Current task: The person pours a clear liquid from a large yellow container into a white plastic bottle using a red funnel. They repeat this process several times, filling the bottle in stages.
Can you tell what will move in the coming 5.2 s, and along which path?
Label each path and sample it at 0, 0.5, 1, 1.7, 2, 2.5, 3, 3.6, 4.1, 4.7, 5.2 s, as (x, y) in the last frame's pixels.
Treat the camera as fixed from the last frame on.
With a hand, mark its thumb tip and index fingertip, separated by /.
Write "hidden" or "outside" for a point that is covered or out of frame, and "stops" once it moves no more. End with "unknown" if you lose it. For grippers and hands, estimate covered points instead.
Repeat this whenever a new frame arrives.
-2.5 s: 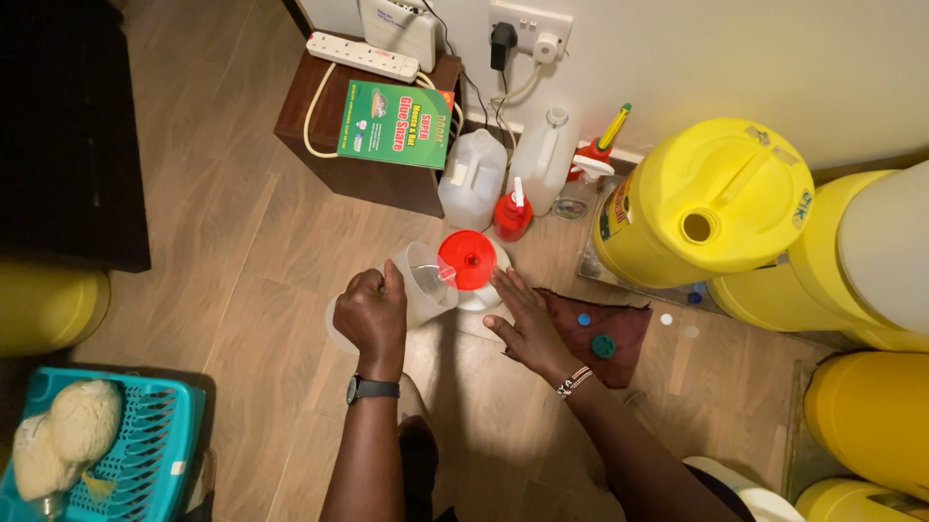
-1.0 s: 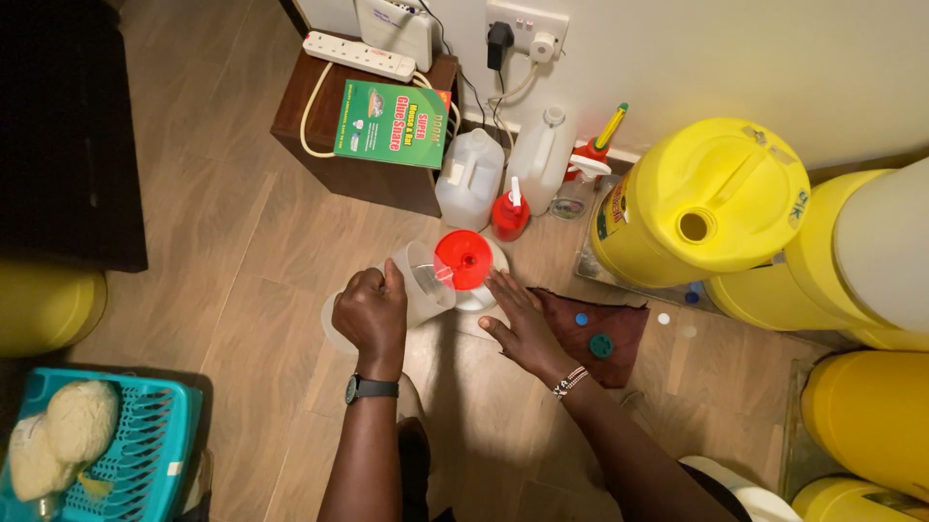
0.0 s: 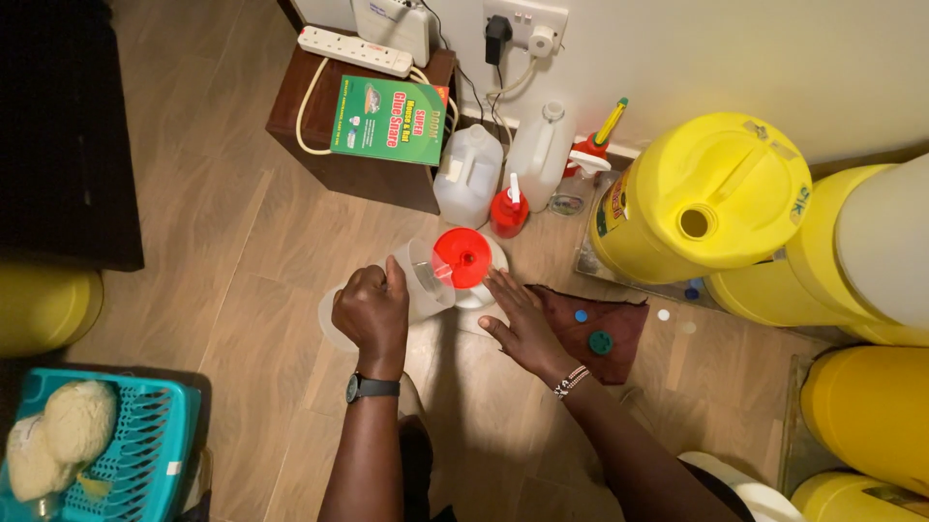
clear plastic measuring jug: (409, 287) (410, 285) (411, 283) (411, 282) (412, 282) (402, 281) (395, 281) (392, 279) (389, 274) (391, 264) (399, 263)
left hand: (386, 266)/(387, 296) (388, 265)/(389, 293) (389, 262)/(391, 292) (393, 261)/(394, 292) (393, 262)/(396, 294) (396, 258)/(398, 288) (401, 253)/(404, 282) (408, 245)/(413, 271) (414, 241)/(420, 269) (423, 242)/(427, 276) (385, 244)/(389, 280)

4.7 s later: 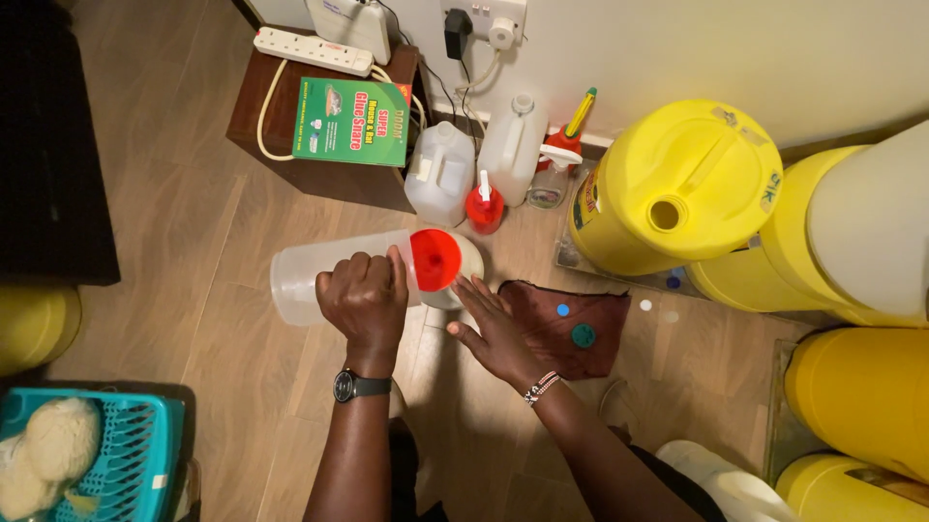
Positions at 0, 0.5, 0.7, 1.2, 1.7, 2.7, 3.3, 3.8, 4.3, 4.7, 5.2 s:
clear plastic measuring jug: (350, 276) (360, 272) (372, 262) (554, 303) (567, 333) (551, 352) (519, 375) stops
large yellow jerrycan with open spout: (671, 188) (671, 188) (671, 188) (671, 188) (671, 184) (622, 250) (587, 274) (577, 275) (581, 274) stops
left hand: (383, 251)/(387, 285) (346, 254)/(351, 291) (317, 253)/(325, 299) (503, 286)/(501, 319) (535, 308)/(526, 339) (521, 314)/(520, 338) (487, 342)/(491, 358) (482, 357)/(478, 369) (485, 362)/(485, 372) (485, 358)/(482, 370) (488, 355)/(482, 367)
right hand: (448, 328)/(451, 286) (455, 321)/(457, 282) (486, 303)/(493, 265) (686, 212)/(694, 183) (695, 193)/(700, 184) (598, 289)/(613, 297) (545, 331)/(557, 334) (533, 341)/(546, 344) (539, 343)/(547, 342) (537, 339)/(549, 342) (543, 344)/(555, 346)

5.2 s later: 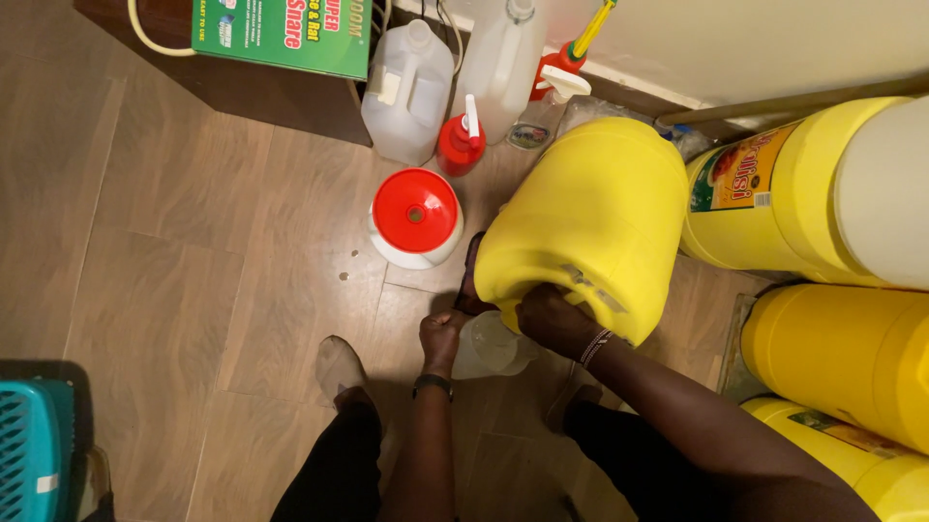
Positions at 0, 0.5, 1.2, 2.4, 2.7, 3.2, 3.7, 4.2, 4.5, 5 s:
clear plastic measuring jug: (489, 345) (500, 341) (553, 296) (330, 300) (301, 274) (320, 276) (323, 278) (329, 286) stops
large yellow jerrycan with open spout: (585, 232) (592, 230) (678, 138) (703, 139) stops
left hand: (459, 318)/(454, 333) (467, 313)/(465, 327) (505, 282)/(500, 300) (258, 327)/(261, 352) (237, 305)/(239, 328) (260, 294)/(263, 310) (263, 296)/(265, 315) (267, 300)/(268, 326) (268, 299)/(268, 331) (267, 299)/(261, 337)
right hand: (528, 310)/(540, 311) (547, 297)/(559, 297) (705, 148)/(696, 151) (562, 269)/(532, 232) (528, 255)/(507, 204) (486, 278)/(476, 217) (474, 273)/(469, 217) (457, 291)/(455, 233) (454, 290)/(453, 234) (451, 293)/(450, 238)

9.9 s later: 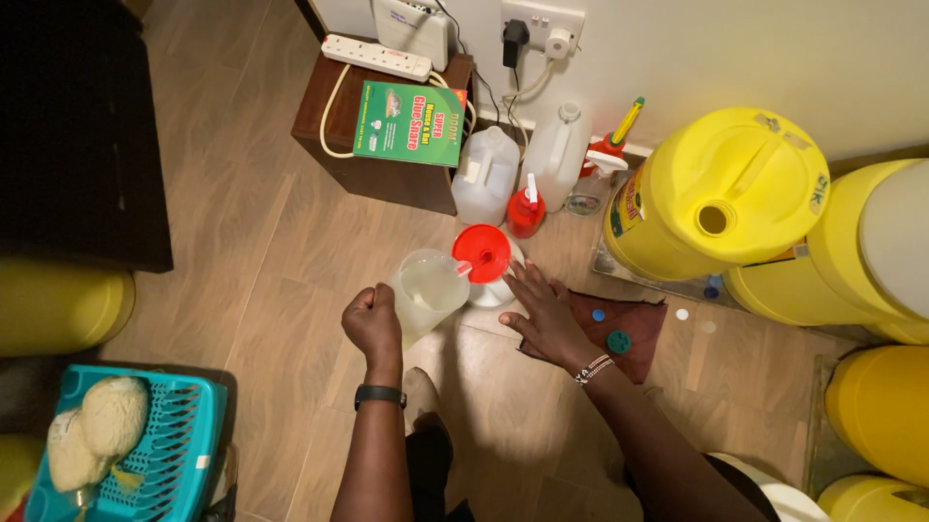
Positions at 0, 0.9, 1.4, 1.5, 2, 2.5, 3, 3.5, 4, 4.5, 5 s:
left hand: (382, 291)/(383, 316) (383, 290)/(385, 318) (383, 289)/(387, 317) (384, 288)/(387, 317) (384, 286)/(387, 315) (386, 285)/(388, 315) (387, 282)/(389, 314) (388, 282)/(390, 312) (391, 280)/(394, 310) stops

